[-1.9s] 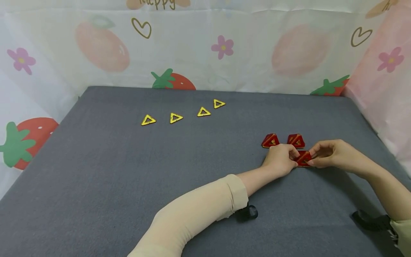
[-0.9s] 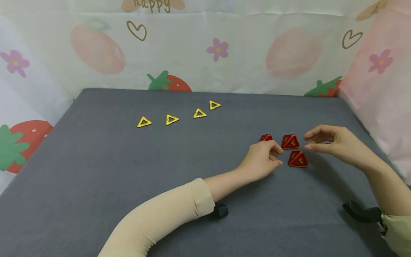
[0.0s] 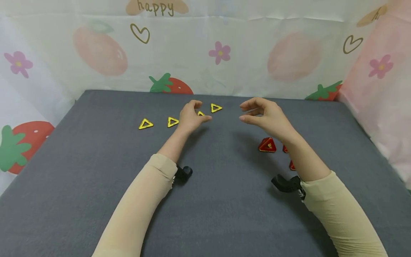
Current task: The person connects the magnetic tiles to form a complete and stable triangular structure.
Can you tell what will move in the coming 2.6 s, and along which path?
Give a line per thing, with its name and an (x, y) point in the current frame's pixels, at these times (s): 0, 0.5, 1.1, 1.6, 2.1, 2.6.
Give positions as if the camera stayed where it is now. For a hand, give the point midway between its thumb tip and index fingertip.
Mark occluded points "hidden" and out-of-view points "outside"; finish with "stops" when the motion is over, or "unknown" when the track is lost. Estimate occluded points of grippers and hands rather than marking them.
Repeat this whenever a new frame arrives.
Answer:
right hand: (236, 114) (220, 104) (215, 106) (212, 107) stops

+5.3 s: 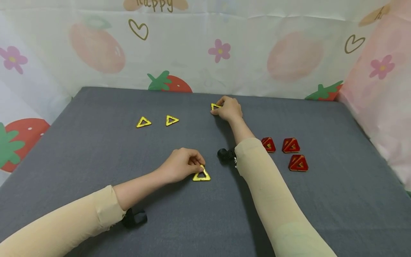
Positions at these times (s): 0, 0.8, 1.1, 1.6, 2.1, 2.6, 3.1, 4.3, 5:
yellow and red triangular tile: (215, 107) (216, 108) (216, 108) (216, 106) (213, 102) (202, 103) (207, 135) (206, 165) (206, 165)
right hand: (212, 109) (212, 109) (212, 109) (213, 109) (210, 102) (200, 103) (204, 135) (203, 165) (201, 167)

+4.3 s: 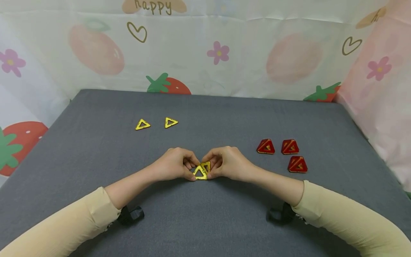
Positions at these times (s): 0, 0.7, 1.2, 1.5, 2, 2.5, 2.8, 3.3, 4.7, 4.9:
yellow and red triangular tile: (170, 123) (170, 123) (170, 123) (170, 123) (170, 123) (170, 123) (171, 122) (171, 122) (184, 142) (188, 151)
left hand: (196, 171) (196, 169) (196, 169) (194, 164) (175, 126) (169, 118) (170, 119) (169, 120) (183, 138) (186, 147)

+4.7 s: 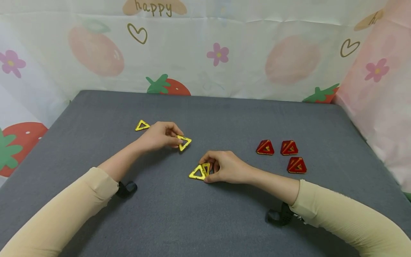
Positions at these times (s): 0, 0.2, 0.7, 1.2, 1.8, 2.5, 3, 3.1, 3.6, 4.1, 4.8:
yellow and red triangular tile: (184, 143) (187, 152) (191, 164) (191, 166) (193, 166) (197, 169) stops
left hand: (182, 139) (185, 148) (189, 160) (189, 162) (193, 166) (197, 169) (196, 170) (196, 170) (195, 170) (192, 164) (152, 118)

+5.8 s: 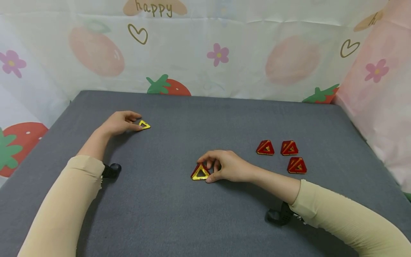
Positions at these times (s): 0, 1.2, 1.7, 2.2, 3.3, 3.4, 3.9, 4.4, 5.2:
yellow and red triangular tile: (143, 126) (146, 125) (145, 125) (156, 126) (201, 154) (204, 157) (201, 172) stops
left hand: (144, 123) (146, 124) (147, 124) (160, 125) (199, 150) (200, 153) (199, 166) (200, 169) (195, 170)

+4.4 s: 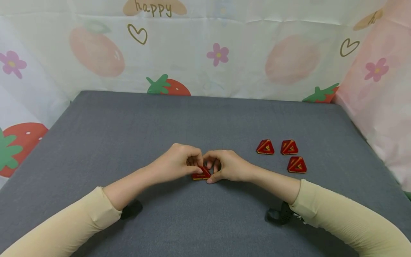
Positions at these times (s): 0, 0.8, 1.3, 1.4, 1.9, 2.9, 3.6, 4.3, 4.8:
yellow and red triangular tile: (200, 178) (200, 178) (201, 177) (202, 175) (213, 161) (258, 161) (275, 168) (270, 170) (270, 169)
yellow and red triangular tile: (205, 170) (204, 169) (204, 168) (205, 166) (216, 152) (261, 153) (278, 160) (274, 162) (273, 162)
yellow and red triangular tile: (196, 172) (197, 170) (198, 169) (199, 167) (210, 152) (255, 153) (272, 160) (267, 162) (267, 162)
yellow and red triangular tile: (201, 173) (200, 173) (202, 171) (202, 170) (213, 155) (258, 156) (275, 163) (271, 165) (270, 165)
left hand: (200, 168) (195, 169) (196, 169) (197, 167) (208, 155) (249, 155) (265, 161) (261, 163) (260, 163)
right hand: (202, 170) (202, 171) (203, 171) (204, 169) (213, 155) (256, 156) (272, 162) (268, 163) (269, 163)

